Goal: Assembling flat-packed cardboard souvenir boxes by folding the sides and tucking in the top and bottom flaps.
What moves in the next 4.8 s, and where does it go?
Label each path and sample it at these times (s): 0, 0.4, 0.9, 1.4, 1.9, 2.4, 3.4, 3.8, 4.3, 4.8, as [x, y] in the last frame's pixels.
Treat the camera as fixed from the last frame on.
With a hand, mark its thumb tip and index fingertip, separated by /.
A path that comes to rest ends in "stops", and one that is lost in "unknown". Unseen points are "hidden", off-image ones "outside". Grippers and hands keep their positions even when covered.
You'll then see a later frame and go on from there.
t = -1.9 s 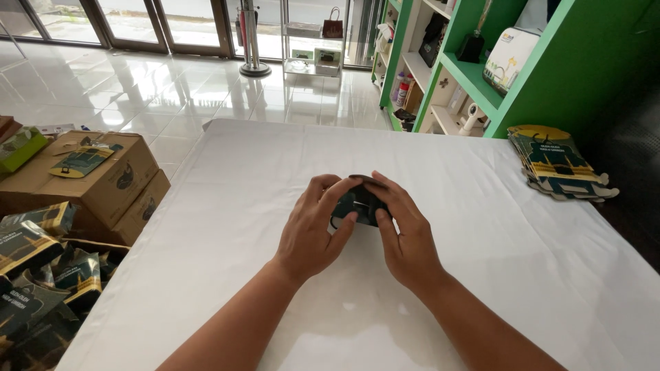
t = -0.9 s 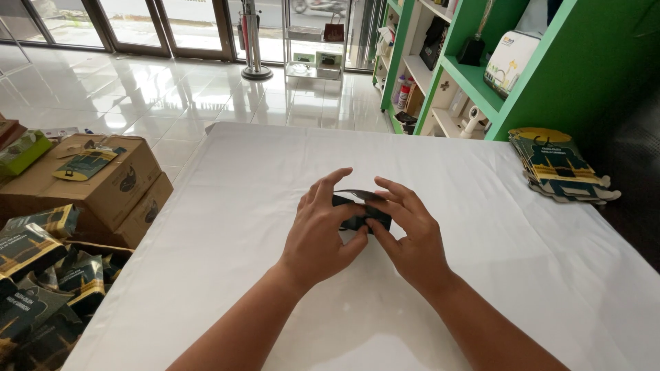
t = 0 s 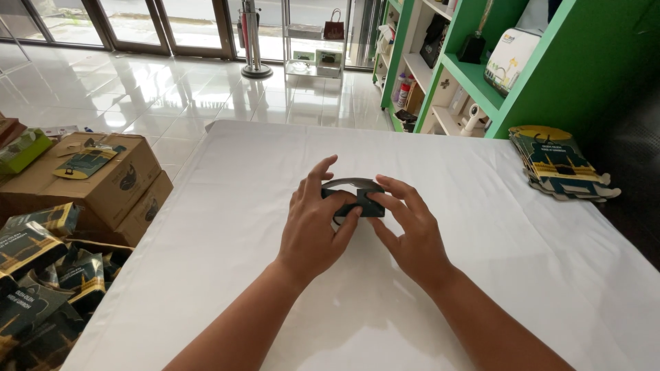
green and yellow cardboard souvenir box: [356, 200] [357, 198] [358, 197] [356, 194] [358, 193] [365, 187] [373, 216] [370, 210] [351, 193] [358, 198]
left hand: [359, 211]/[354, 206] [362, 213]/[360, 196] [356, 212]/[361, 192] [343, 207]/[338, 186] [342, 205]/[338, 182] [367, 228]/[349, 189] [382, 262]/[380, 225] [383, 248]/[368, 211] [372, 229]/[347, 198] [372, 241]/[360, 213]
right hand: [371, 218]/[367, 192] [373, 216]/[373, 190] [373, 216]/[376, 193] [379, 211]/[379, 188] [379, 212]/[385, 186] [370, 216]/[388, 186] [407, 198]/[397, 186] [389, 206]/[387, 176] [375, 220]/[374, 187] [372, 219]/[376, 184]

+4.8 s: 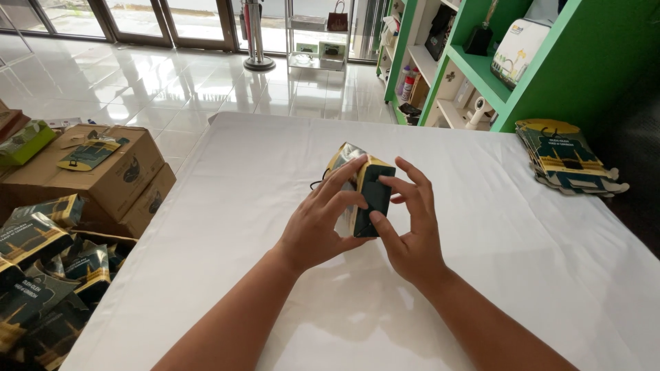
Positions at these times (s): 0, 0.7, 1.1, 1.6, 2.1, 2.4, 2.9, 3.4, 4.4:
green and yellow cardboard souvenir box: [363, 192] [366, 197] [369, 196] [365, 199] [365, 197] [364, 192] [373, 200] [374, 199] [359, 192]
left hand: [376, 235]/[365, 206] [379, 235]/[360, 204] [378, 239]/[365, 209] [378, 239]/[373, 214] [381, 233]/[369, 208] [382, 229]/[364, 184] [370, 222]/[359, 182] [366, 214]/[357, 176] [354, 206]/[349, 166]
right hand: [376, 212]/[381, 177] [386, 200]/[397, 188] [383, 205]/[389, 187] [397, 195]/[402, 185] [376, 208]/[400, 171] [364, 224]/[390, 169] [385, 223]/[417, 164] [377, 218]/[401, 169] [372, 213]/[375, 180]

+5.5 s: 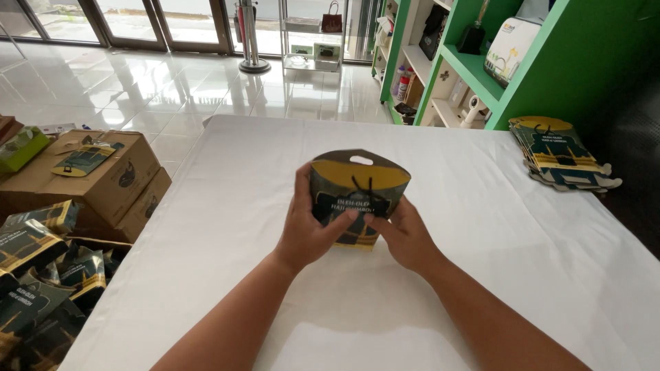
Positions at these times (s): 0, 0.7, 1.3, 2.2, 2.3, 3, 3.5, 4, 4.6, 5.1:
left hand: [356, 210]/[324, 165] [374, 242]/[342, 165] [370, 244]/[350, 172] [373, 244]/[351, 174] [372, 244]/[351, 173] [377, 239]/[337, 161] [349, 205]/[350, 175] [349, 203]/[351, 189] [339, 202]/[331, 185] [351, 216]/[336, 175]
right hand: [369, 217]/[367, 189] [394, 281]/[374, 171] [371, 225]/[376, 210] [453, 204]/[448, 200] [431, 214]/[424, 209] [378, 209]/[377, 184] [372, 210]/[373, 178] [380, 204]/[371, 181] [392, 198]/[395, 173] [368, 223]/[382, 174]

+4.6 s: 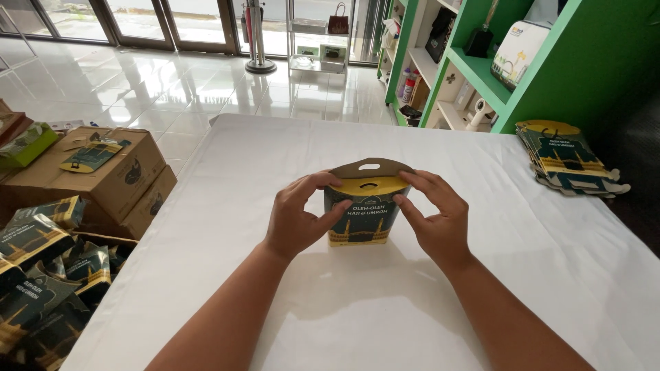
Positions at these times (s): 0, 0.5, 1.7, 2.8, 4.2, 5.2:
green and yellow cardboard souvenir box: [365, 204] [352, 201] [358, 218] [364, 196] [377, 208] [377, 206]
left hand: [346, 202]/[338, 184] [358, 215]/[343, 174] [360, 224]/[365, 210] [361, 207]/[353, 176] [367, 203]/[361, 198] [353, 188]/[362, 192]
right hand: [399, 199]/[402, 174] [375, 223]/[390, 175] [353, 248]/[353, 199] [411, 189]/[393, 174] [386, 198]/[383, 190] [402, 192]/[395, 180]

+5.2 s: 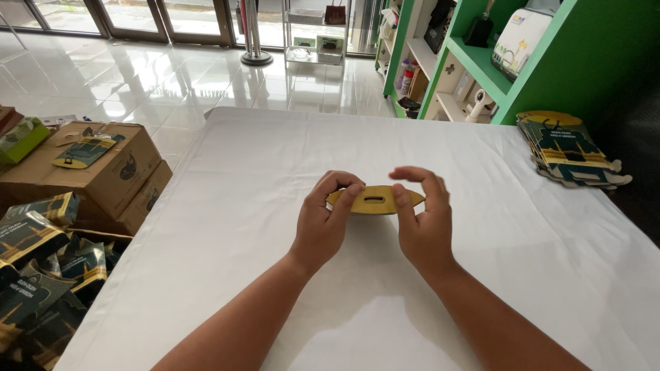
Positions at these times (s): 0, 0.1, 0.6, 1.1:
left hand: [351, 183]/[360, 187] [353, 183]/[362, 187] [358, 188]/[362, 186] [357, 223]/[368, 193]
right hand: [402, 186]/[394, 175] [395, 190]/[395, 174] [376, 201]/[378, 200] [394, 212]/[397, 200]

